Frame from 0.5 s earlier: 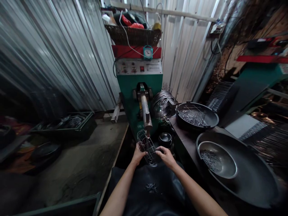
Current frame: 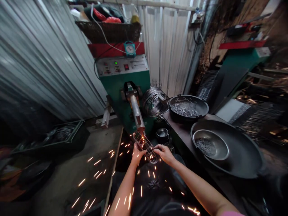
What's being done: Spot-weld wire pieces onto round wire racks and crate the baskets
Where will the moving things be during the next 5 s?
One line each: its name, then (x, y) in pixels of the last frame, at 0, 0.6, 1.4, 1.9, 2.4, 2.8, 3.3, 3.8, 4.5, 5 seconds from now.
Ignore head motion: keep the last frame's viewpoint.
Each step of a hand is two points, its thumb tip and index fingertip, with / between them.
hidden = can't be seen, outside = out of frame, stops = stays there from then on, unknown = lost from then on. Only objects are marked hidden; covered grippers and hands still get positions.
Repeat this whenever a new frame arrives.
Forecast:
left hand: (146, 151)/(140, 144) (145, 150)/(139, 143) (145, 147)/(141, 146) (143, 146)/(142, 148) (141, 143)/(142, 147) (143, 156)/(139, 146) (145, 154)/(145, 148) (147, 154)/(144, 147) (148, 151)/(143, 145) (147, 150)/(140, 144)
right hand: (154, 151)/(153, 152) (152, 145)/(151, 144) (152, 146)/(152, 147) (154, 152)/(154, 152) (150, 146)/(150, 147) (154, 155)/(154, 155) (152, 149)/(151, 150) (153, 148)/(153, 150) (151, 145)/(152, 147) (153, 150)/(152, 151)

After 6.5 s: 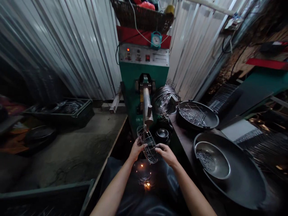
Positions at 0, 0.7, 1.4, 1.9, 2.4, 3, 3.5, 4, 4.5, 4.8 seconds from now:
left hand: (147, 144)/(142, 137) (145, 141)/(143, 138) (144, 142)/(144, 143) (141, 140)/(142, 141) (145, 148)/(145, 141) (147, 148)/(144, 140) (147, 148)/(144, 138) (147, 148)/(142, 137) stops
right hand: (155, 149)/(154, 149) (154, 144)/(154, 145) (155, 147)/(154, 148) (153, 144)/(153, 143) (155, 149)/(155, 149) (154, 146)/(153, 147) (154, 147)/(154, 148) (156, 147)/(155, 147) (157, 149)/(155, 148) (155, 142)/(153, 142)

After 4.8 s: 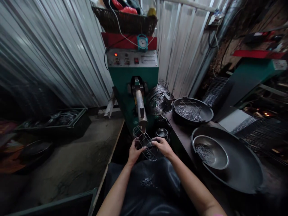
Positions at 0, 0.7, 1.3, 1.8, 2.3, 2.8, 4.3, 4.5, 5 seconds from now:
left hand: (145, 146)/(139, 138) (142, 145)/(137, 138) (142, 144)/(139, 139) (141, 142)/(139, 140) (139, 141)/(140, 141) (139, 142)/(139, 142) stops
right hand: (152, 142)/(150, 142) (152, 143)/(152, 143) (152, 144)/(152, 144) (151, 142)/(151, 142) (152, 144)/(151, 143) (157, 149)/(156, 149) (167, 156)/(167, 161) stops

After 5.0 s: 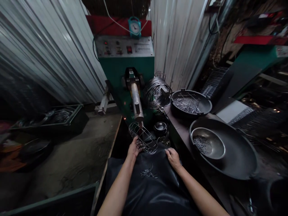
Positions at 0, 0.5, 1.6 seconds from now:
right hand: (166, 149)/(165, 154) (161, 145)/(163, 147) (162, 145)/(164, 148)

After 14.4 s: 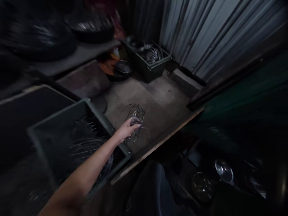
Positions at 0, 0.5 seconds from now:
oval wire basket: (135, 122) (58, 168)
left hand: (140, 124)/(140, 122) (77, 196)/(86, 183)

